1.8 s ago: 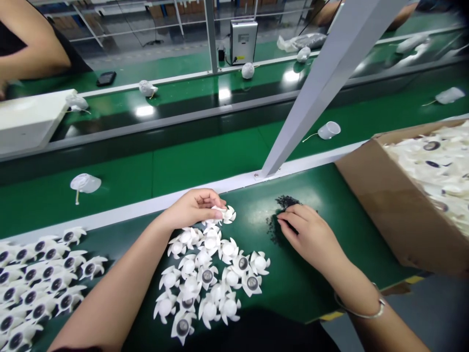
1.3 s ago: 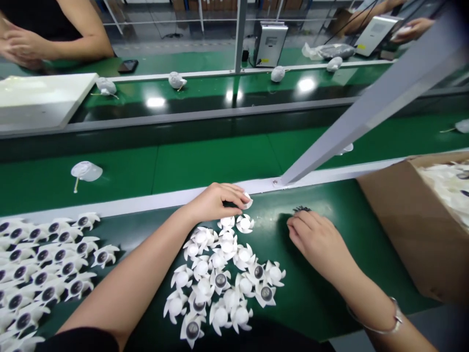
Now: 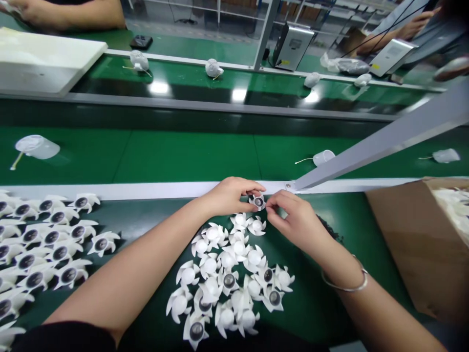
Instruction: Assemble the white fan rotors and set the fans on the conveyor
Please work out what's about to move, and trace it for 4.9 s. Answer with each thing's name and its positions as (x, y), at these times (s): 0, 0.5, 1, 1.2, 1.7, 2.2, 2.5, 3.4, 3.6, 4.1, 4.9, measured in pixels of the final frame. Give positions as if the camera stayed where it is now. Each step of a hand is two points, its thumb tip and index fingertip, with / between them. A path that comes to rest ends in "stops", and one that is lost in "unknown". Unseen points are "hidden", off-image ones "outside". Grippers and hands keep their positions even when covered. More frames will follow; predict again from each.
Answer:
white fan rotor: (256, 226) (256, 226) (256, 226) (256, 226) (256, 226) (256, 226) (256, 226) (256, 226) (256, 226) (256, 226) (253, 209)
white wired fan housing: (324, 157) (324, 157) (302, 172) (293, 179) (265, 198) (259, 198) (262, 198) (123, 167) stops
left hand: (257, 210)/(267, 192) (255, 209)/(266, 193) (256, 210)/(265, 192) (256, 214)/(266, 189) (263, 201)/(256, 187) (263, 195)/(259, 182) (260, 192)/(255, 180) (261, 205)/(256, 196) (261, 202)/(257, 196) (264, 227)/(266, 204) (260, 217)/(266, 211)
right hand: (272, 209)/(270, 213) (261, 205)/(261, 206) (282, 169)/(275, 160) (280, 156)/(282, 152) (271, 210)/(273, 200) (261, 210)/(259, 203) (259, 208)/(256, 200) (363, 198)/(349, 194) (349, 198)/(335, 195) (318, 208)/(311, 202) (303, 232)/(302, 241)

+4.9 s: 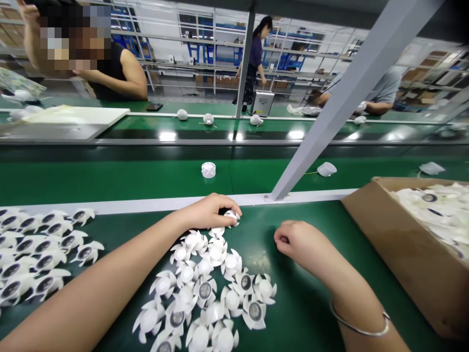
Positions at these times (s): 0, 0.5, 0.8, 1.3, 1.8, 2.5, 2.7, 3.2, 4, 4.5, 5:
white fan rotor: hidden hidden (215, 234) (215, 234) (215, 234) (215, 234) (215, 234) (215, 234) (215, 234) (220, 219) (228, 222)
white wired fan housing: (327, 169) (327, 169) (327, 169) (327, 169) (327, 169) (273, 190) (259, 196) (225, 209) (243, 201) (166, 175) (166, 175)
left hand: (236, 222)/(243, 218) (238, 230)/(243, 221) (235, 222)/(240, 205) (234, 222)/(239, 213) (232, 220)/(239, 212) (232, 222)/(239, 213) (233, 222)/(238, 212) (232, 199)/(234, 193) (219, 230)/(223, 218) (221, 230)/(228, 224) (226, 232)/(232, 231)
right hand: (284, 240)/(284, 250) (279, 234)/(282, 244) (280, 231)/(283, 241) (260, 217)/(259, 221) (240, 215)/(242, 219) (253, 180)/(260, 163) (252, 182)/(257, 169) (241, 220)/(241, 212) (258, 211)/(254, 197) (288, 233)/(289, 239) (289, 240)/(289, 247)

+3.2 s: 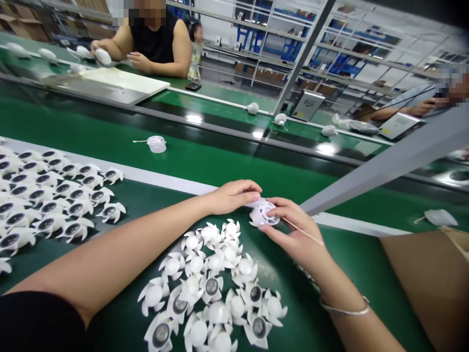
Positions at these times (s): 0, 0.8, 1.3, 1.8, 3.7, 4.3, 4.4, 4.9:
white fan rotor: (231, 231) (231, 231) (240, 217) (248, 223) (254, 236) (256, 233) (255, 232) hidden
white wired fan housing: (262, 213) (277, 207) (200, 157) stops
white wired fan housing: (440, 218) (440, 218) (440, 218) (440, 218) (357, 198) (348, 213) (286, 225) (256, 227)
left hand: (260, 200)/(262, 194) (239, 229)/(243, 217) (241, 229)/(249, 225) (245, 233)/(253, 235) (249, 243)/(266, 225) (258, 234)/(268, 215) (262, 216)/(266, 209) (253, 231)/(260, 217)
right hand: (264, 225)/(266, 217) (285, 222)/(283, 206) (313, 255)/(313, 263) (310, 263)/(310, 271) (344, 194)/(354, 198) (342, 222)/(349, 205) (289, 240)/(291, 224) (260, 238)/(257, 233)

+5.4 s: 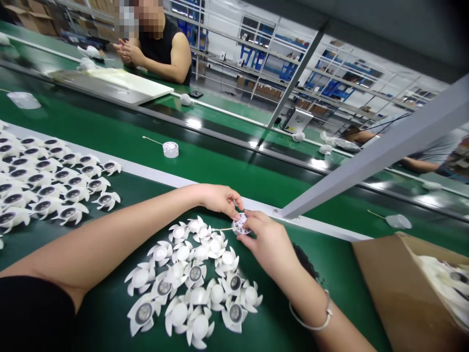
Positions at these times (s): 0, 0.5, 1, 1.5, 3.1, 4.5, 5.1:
white fan rotor: hidden hidden hidden (201, 230) (211, 206) (216, 211) hidden
white fan rotor: hidden hidden hidden hidden (401, 201) (243, 222) (241, 221)
white wired fan housing: (241, 225) (245, 227) (245, 228) (250, 209) (125, 139) stops
left hand: (239, 223)/(241, 213) (241, 222)/(239, 212) (244, 223)/(237, 214) (206, 228)/(215, 211) (208, 215)/(222, 211) (227, 204)/(228, 208) (235, 230)/(245, 217)
right hand: (243, 233)/(243, 230) (239, 235)/(243, 230) (237, 237)/(244, 231) (248, 221)/(246, 210) (358, 204)/(392, 204) (281, 249)/(277, 253) (247, 222)/(246, 225)

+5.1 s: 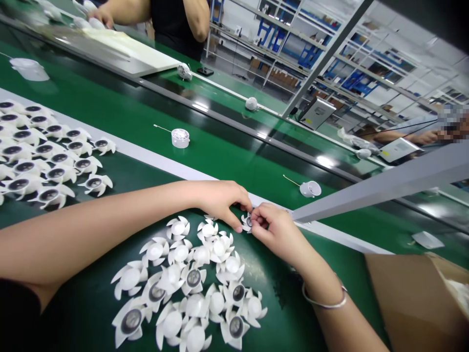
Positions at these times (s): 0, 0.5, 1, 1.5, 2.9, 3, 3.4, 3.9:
white fan rotor: hidden hidden hidden hidden (220, 208) (221, 210) (225, 206) (234, 208)
white wired fan housing: (311, 189) (311, 189) (283, 178) (277, 203) (269, 163) stops
left hand: (242, 232)/(253, 217) (245, 228)/(250, 220) (243, 230)/(251, 219) (240, 231)/(258, 205) (226, 214)/(236, 195) (227, 214)/(236, 196) (233, 209)/(236, 195) (232, 220)/(238, 203)
right hand: (255, 224)/(254, 227) (252, 225)/(251, 227) (280, 197)/(278, 177) (277, 199)/(281, 190) (295, 257)/(299, 271) (294, 258)/(296, 271) (296, 268)/(287, 277) (288, 251)/(283, 260)

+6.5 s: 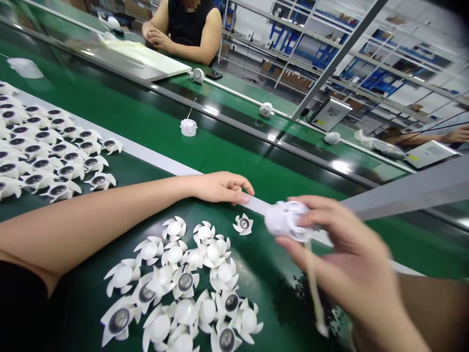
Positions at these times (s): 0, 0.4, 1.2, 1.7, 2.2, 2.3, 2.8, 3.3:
white fan rotor: (204, 233) (204, 233) (204, 233) (207, 232) (229, 206) (235, 209) (243, 217) (253, 225)
white wired fan housing: hidden (243, 219) (245, 222) (260, 171) stops
left hand: (250, 204)/(253, 198) (245, 218)/(247, 207) (245, 216)/(241, 204) (200, 241)/(229, 224) (231, 218)/(237, 215) (234, 217)/(242, 220) (228, 237)/(256, 236) (243, 235)/(259, 219)

